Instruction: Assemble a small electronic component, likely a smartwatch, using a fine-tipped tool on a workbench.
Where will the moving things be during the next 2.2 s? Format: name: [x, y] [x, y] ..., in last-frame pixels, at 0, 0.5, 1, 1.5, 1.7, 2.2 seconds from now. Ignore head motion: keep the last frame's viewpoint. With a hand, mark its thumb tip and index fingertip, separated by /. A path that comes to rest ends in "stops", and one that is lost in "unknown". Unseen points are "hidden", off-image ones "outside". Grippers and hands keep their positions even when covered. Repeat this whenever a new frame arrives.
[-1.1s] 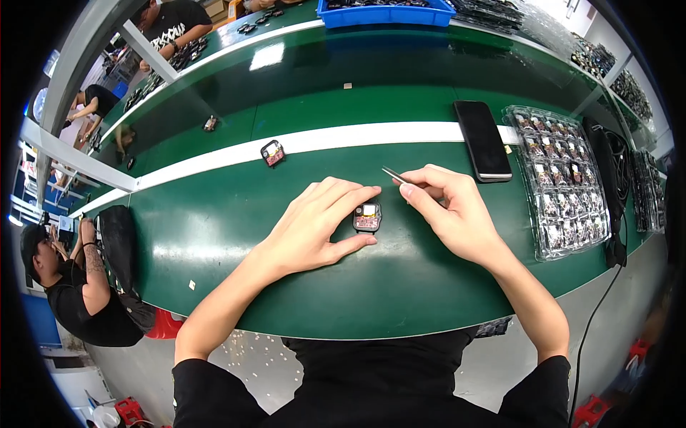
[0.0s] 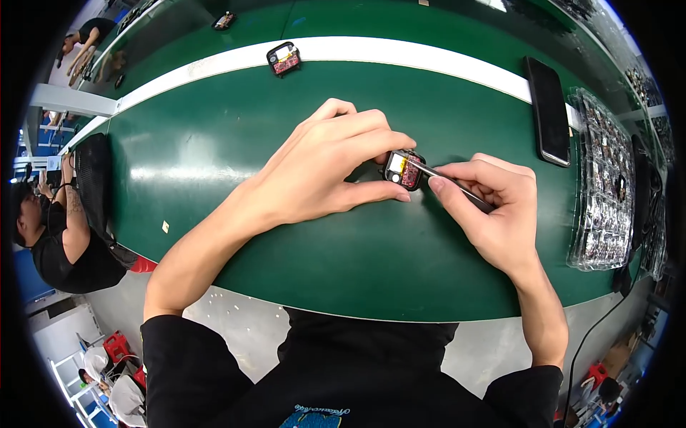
left hand: [394, 201]/[411, 147] [391, 205]/[411, 154] [391, 199]/[417, 152] stops

